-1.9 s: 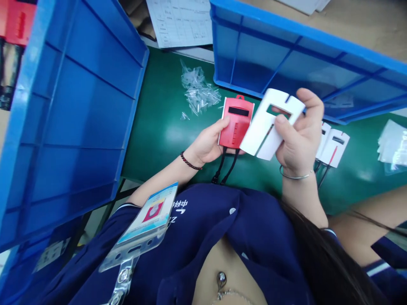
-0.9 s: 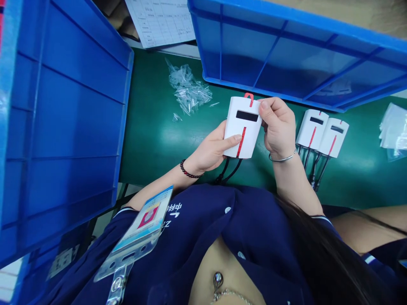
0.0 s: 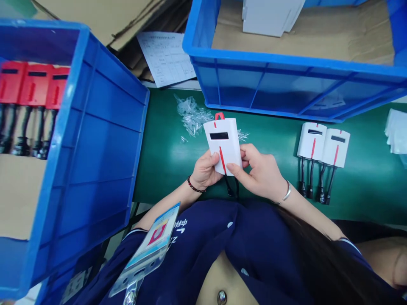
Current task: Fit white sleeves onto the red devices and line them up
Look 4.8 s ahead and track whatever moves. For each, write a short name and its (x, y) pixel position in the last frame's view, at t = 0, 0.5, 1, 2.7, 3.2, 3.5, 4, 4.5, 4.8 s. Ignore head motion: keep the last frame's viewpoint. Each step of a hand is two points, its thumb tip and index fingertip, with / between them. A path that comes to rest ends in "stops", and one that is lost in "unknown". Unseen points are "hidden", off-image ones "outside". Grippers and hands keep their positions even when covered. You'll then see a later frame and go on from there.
red device with black cables: (223, 146) (245, 145) (245, 154) hidden hidden hidden (321, 138) stops
white slotted sleeve cover: (223, 146) (245, 145) (245, 154) hidden hidden hidden (321, 138) stops
red device with black cables: (57, 87) (57, 87) (57, 87) (57, 87) outside hidden (202, 114) (249, 128) (235, 134)
left hand: (222, 152)/(236, 145) (239, 168)/(237, 150) (238, 167)/(238, 157) outside outside/(5, 107) unknown
right hand: (228, 164)/(234, 155) (270, 132)/(259, 126) (260, 134)/(249, 131) unknown

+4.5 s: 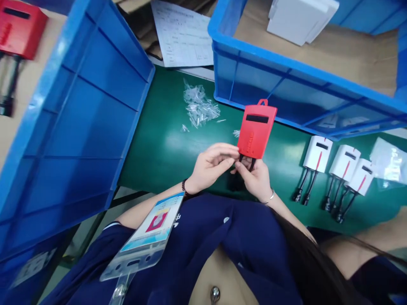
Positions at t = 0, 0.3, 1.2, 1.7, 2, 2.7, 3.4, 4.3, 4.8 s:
red device with black cables: (256, 130) (241, 134) (240, 157) (237, 158) (237, 158) (234, 156) (205, 137) (247, 127) (292, 141)
left hand: (234, 161)/(236, 152) (241, 155)/(239, 139) (238, 176)/(239, 163) (240, 176)/(237, 163) (239, 176)/(237, 162) (238, 173)/(235, 160) (212, 150)/(208, 137) (242, 127)/(243, 126) (281, 11)/outside
right hand: (233, 164)/(235, 156) (229, 174)/(233, 175) (247, 155)/(249, 157) (245, 153)/(246, 157) (245, 152)/(246, 157) (240, 153)/(241, 155) unknown

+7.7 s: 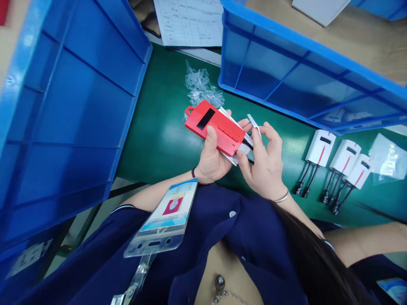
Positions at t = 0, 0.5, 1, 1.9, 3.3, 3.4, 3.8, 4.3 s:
red device with black cables: hidden hidden (240, 131) (274, 138) hidden hidden hidden (324, 132)
white slotted sleeve cover: hidden hidden hidden (275, 135) hidden hidden hidden (324, 132)
plain white sleeve back: (230, 136) (211, 121) (227, 131) hidden hidden hidden hidden (270, 131)
left hand: (212, 120)/(234, 114) (229, 119)/(230, 104) (230, 109)/(254, 121) (236, 104)/(265, 118) (252, 143)/(246, 131) (249, 145)/(242, 135) (252, 159)/(246, 150) (252, 153)/(247, 148)
right hand: (235, 156)/(250, 125) (233, 156)/(254, 126) (244, 164)/(246, 145) (244, 157)/(258, 102) (258, 142)/(264, 144) (249, 148)/(266, 160) (261, 138)/(267, 150) (292, 129)/(279, 117)

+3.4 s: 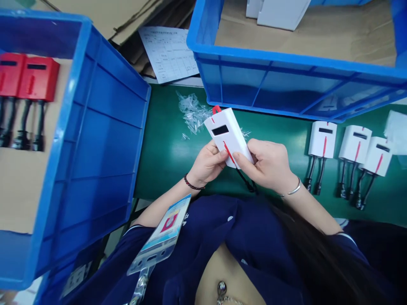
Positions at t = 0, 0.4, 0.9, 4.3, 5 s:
red device with black cables: (228, 138) (239, 155) (254, 137) (313, 139) (313, 139)
white slotted sleeve cover: (228, 138) (239, 155) (254, 137) (313, 139) (313, 139)
left hand: (232, 151)/(229, 143) (238, 163)/(236, 155) (239, 158)/(236, 154) outside (217, 141)/(233, 131)
right hand: (234, 154)/(254, 162) (235, 144)/(251, 152) (274, 128)/(261, 120) unknown

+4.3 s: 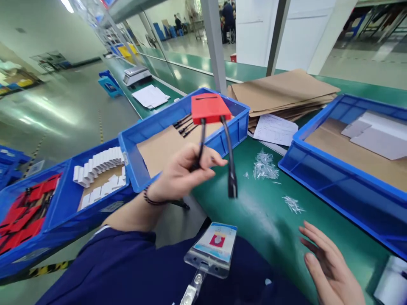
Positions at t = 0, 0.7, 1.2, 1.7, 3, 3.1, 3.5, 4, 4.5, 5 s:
red device with black cables: (210, 108) (302, 200) (302, 206) (302, 207) (291, 217) (291, 217) (289, 218) (289, 216) (274, 199) (282, 175)
left hand: (218, 171)/(205, 169) (281, 197)/(294, 199) (294, 210)/(299, 188) (294, 208)/(294, 184) (304, 240)/(297, 231) (302, 240)/(296, 231) (302, 238)/(294, 233) (308, 238)/(296, 229) (287, 209)/(285, 211) (296, 184)/(304, 176)

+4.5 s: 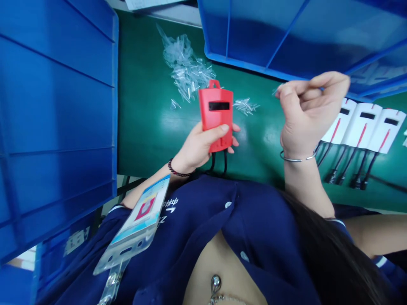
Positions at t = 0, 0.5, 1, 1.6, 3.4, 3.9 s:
red device with black cables: (217, 119) (191, 61) (383, 89) outside (343, 145) (297, 120)
white slotted sleeve cover: hidden hidden outside hidden (260, 134) (240, 99)
plain white sleeve back: hidden hidden outside hidden (249, 149) (214, 117)
left hand: (237, 124)/(237, 126) (225, 65)/(239, 32) outside unknown
right hand: (278, 87)/(296, 88) (257, 117)/(247, 110) (310, 123)/(272, 126) (355, 110)/(355, 93) (281, 181)/(255, 145) (269, 132)/(252, 121)

